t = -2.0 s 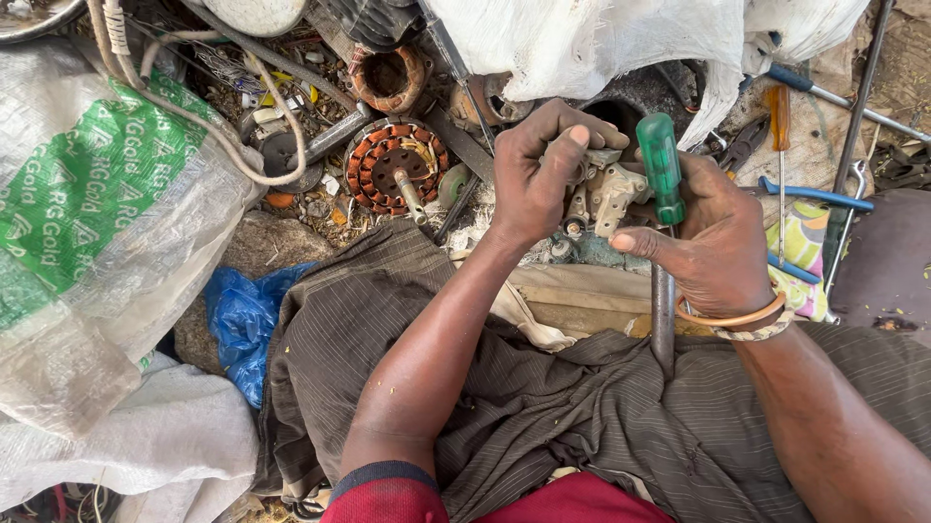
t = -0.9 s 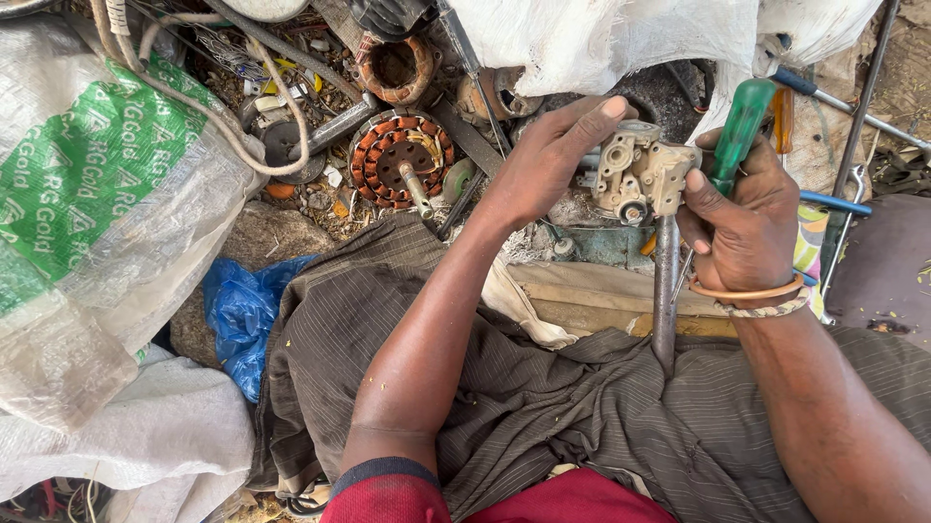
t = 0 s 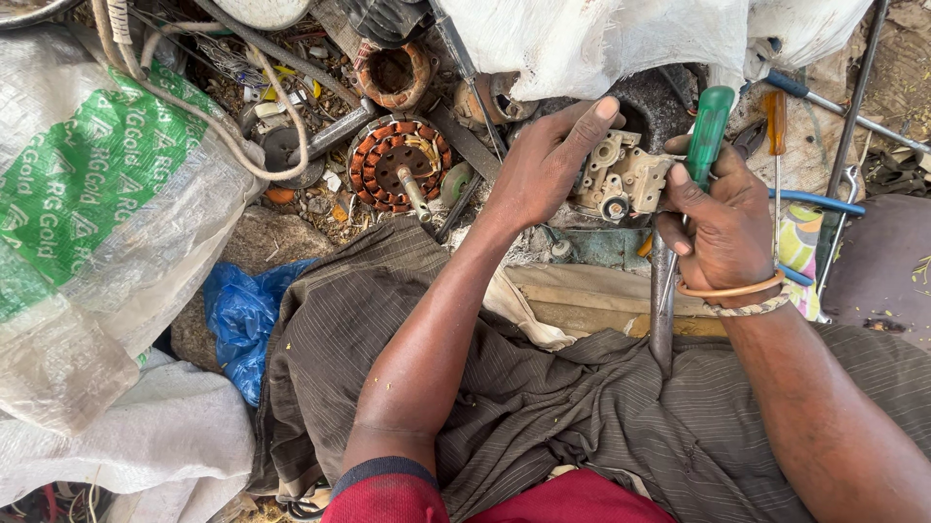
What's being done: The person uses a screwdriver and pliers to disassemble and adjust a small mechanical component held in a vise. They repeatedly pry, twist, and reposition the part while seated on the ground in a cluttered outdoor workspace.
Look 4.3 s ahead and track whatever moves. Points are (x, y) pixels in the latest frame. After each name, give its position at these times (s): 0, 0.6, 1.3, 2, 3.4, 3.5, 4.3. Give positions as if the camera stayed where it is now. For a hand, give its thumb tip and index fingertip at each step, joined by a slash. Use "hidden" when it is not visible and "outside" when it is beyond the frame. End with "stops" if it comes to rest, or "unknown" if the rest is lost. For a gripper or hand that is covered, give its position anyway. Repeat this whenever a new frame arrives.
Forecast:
green-handled screwdriver: (695, 177) (683, 189) (724, 145) (741, 191) (743, 201) (739, 192) (739, 236)
small metal valve body with round opening: (614, 174) (620, 174) (600, 193) (592, 204) (598, 201) (598, 202) (600, 215)
small beige metal bracket plate: (647, 179) (655, 157) hidden hidden hidden hidden hidden
left hand: (605, 117)/(611, 125) (611, 116)/(586, 151) (579, 236)/(602, 151) (587, 232)/(630, 204) (595, 246)/(639, 174) (598, 240)/(622, 181) (589, 233)/(618, 184)
right hand: (675, 171)/(676, 149) (675, 155)/(657, 158) (696, 153)/(688, 140) (778, 191)/(903, 145) (762, 219)/(782, 192) (771, 216)/(785, 192) (775, 262)/(755, 212)

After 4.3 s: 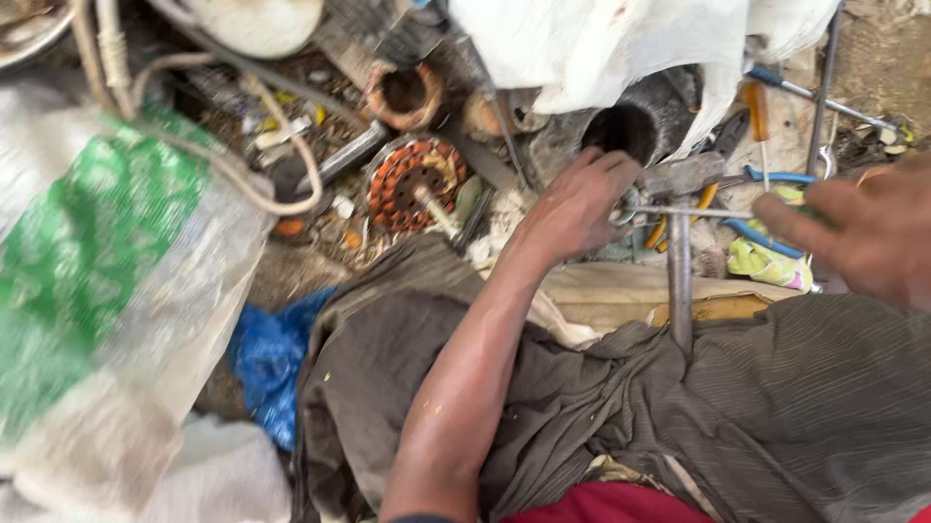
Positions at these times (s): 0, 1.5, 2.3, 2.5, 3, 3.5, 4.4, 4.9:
green-handled screwdriver: (756, 216) (747, 191) (777, 208) (793, 185) (774, 219) (774, 190) (791, 199) (785, 230)
small metal valve body with round opening: (626, 208) (635, 194) (646, 197) (640, 197) (644, 206) (643, 196) (645, 202) (649, 202)
left hand: (615, 225)/(644, 176) (629, 217)/(653, 164) (614, 207)/(670, 163) (621, 208)/(666, 170) (623, 218)/(659, 173) (628, 221)/(661, 166) (616, 219)/(659, 162) (611, 211)/(667, 154)
right hand: (794, 239)/(770, 192) (768, 222)/(790, 182) (770, 227)/(791, 208) (791, 242)/(784, 210) (765, 216)/(793, 200) (783, 201)/(808, 198) (801, 237)/(785, 197) (774, 237)/(777, 195)

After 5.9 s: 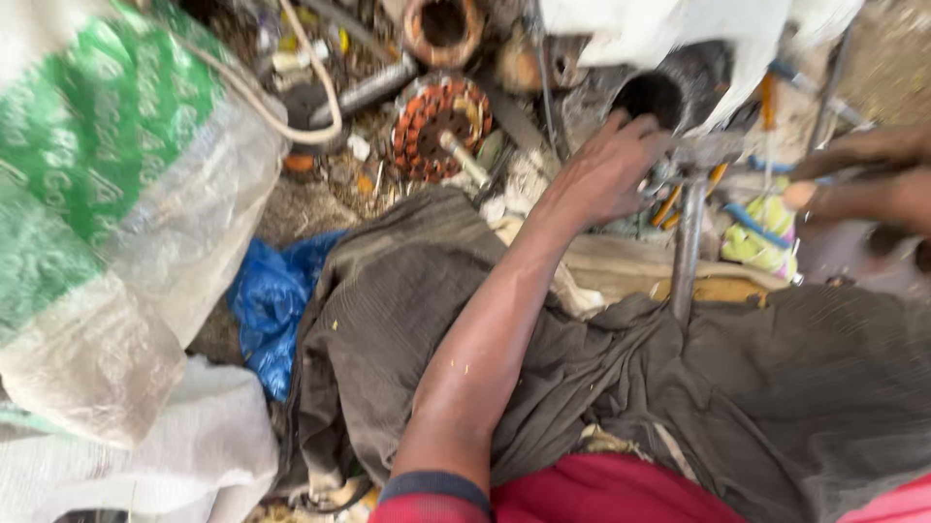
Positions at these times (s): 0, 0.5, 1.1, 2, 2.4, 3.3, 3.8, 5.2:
green-handled screwdriver: (786, 192) (842, 281) (843, 285) (663, 237) (726, 335) (775, 410) (748, 355) (786, 248)
small metal valve body with round opening: (658, 177) (656, 249) (640, 167) (631, 153) (656, 212) (656, 212) (656, 212) (638, 166)
small beige metal bracket plate: hidden hidden hidden (604, 248) (654, 330) outside hidden hidden
left hand: (633, 201)/(672, 144) (622, 260)/(685, 196) (649, 206)/(664, 126) (649, 185)/(643, 120) (654, 276)/(640, 229) (183, 501)/outside (581, 224)/(581, 178) (622, 196)/(657, 173)
right hand: (783, 214)/(786, 196) (818, 247)/(829, 225) (827, 298)/(840, 272) (616, 241)/(645, 236) (690, 345)/(717, 323) (732, 404)/(755, 399) (714, 366)/(726, 320) (793, 255)/(789, 232)

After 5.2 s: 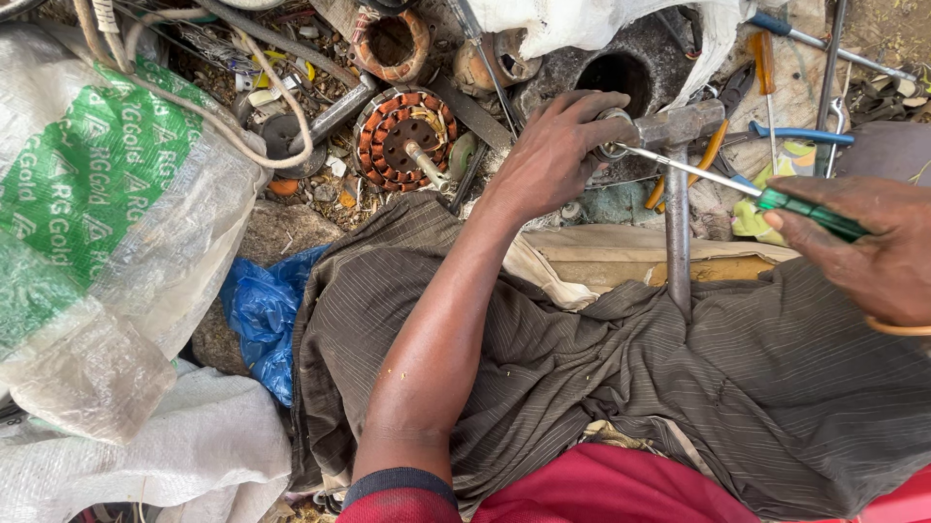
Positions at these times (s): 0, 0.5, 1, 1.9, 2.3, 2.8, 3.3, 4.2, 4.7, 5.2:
green-handled screwdriver: (768, 199) (765, 158) (775, 172) (763, 204) (794, 198) (793, 194) (789, 206) (831, 184) (790, 159) (772, 155)
small metal valve body with round opening: (611, 135) (613, 143) (607, 152) (602, 162) (621, 149) (618, 138) (618, 139) (629, 148) (624, 146) (616, 146)
left hand: (601, 168)/(632, 140) (613, 178)/(630, 90) (602, 175)/(624, 99) (581, 177)/(631, 140) (612, 189)/(623, 130) (620, 178)/(637, 141) (616, 179)/(636, 140) (600, 155)/(643, 95) (616, 169)/(638, 99) (582, 172)/(626, 93)
right hand: (775, 204)/(771, 182) (777, 172)/(774, 170) (799, 196)/(766, 158) (809, 242)/(771, 195) (789, 210)/(777, 181) (779, 216)/(773, 186) (793, 216)/(783, 195) (810, 203)/(789, 174) (802, 173)/(803, 152) (770, 183)/(772, 147)

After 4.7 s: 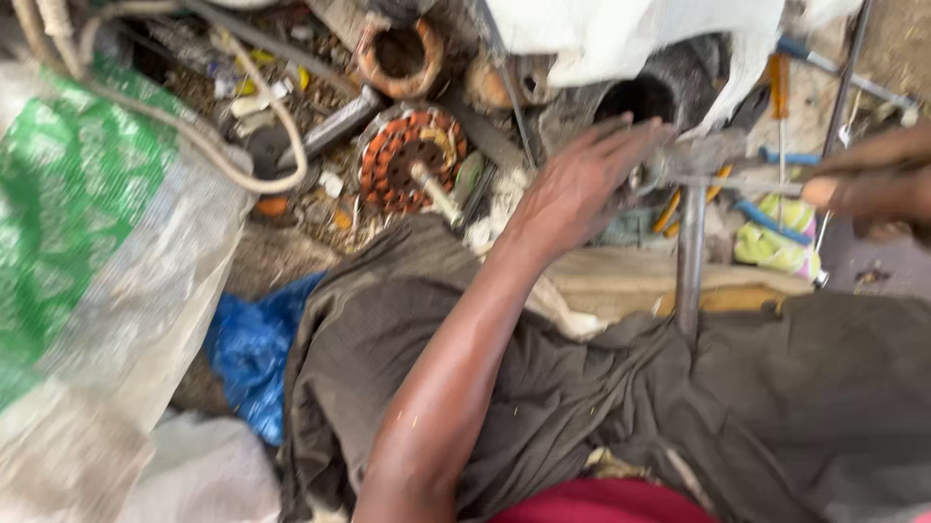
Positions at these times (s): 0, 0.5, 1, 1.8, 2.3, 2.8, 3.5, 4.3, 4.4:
green-handled screwdriver: (800, 189) (793, 192) (770, 186) (784, 208) (788, 195) (789, 193) (793, 189) (797, 196) (807, 157)
left hand: (635, 195)/(666, 127) (597, 195)/(653, 119) (593, 195)/(650, 127) (612, 198)/(660, 130) (615, 198)/(657, 123) (591, 183)/(659, 97) (625, 211)/(655, 113) (597, 187)/(662, 105) (602, 195)/(664, 110)
right hand: (813, 206)/(811, 181) (790, 222)/(790, 181) (820, 243)/(769, 181) (815, 194)/(828, 171) (806, 207)/(816, 186) (814, 207)/(825, 185) (805, 218)/(772, 183) (797, 213)/(801, 179) (827, 207)/(787, 184)

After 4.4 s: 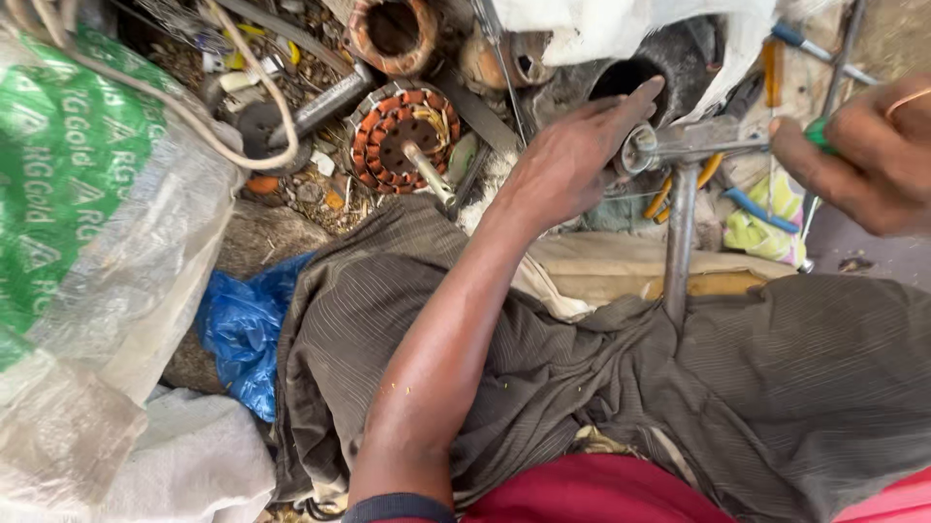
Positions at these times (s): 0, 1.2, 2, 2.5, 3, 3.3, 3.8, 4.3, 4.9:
green-handled screwdriver: (807, 137) (819, 136) (779, 132) (788, 121) (805, 137) (787, 114) (789, 120) (797, 106) (771, 114)
left hand: (600, 174)/(663, 84) (622, 164)/(661, 64) (620, 167)/(661, 73) (604, 172)/(653, 127) (623, 188)/(641, 139) (624, 181)/(643, 141) (626, 182)/(643, 142) (620, 178)/(638, 136) (625, 176)/(641, 131)
right hand: (826, 188)/(786, 164) (853, 83)/(862, 43) (847, 99)/(851, 68) (848, 144)/(856, 100) (834, 148)/(860, 85) (809, 153)/(810, 112) (803, 151)/(796, 111) (850, 87)/(809, 96) (840, 111)/(828, 97)

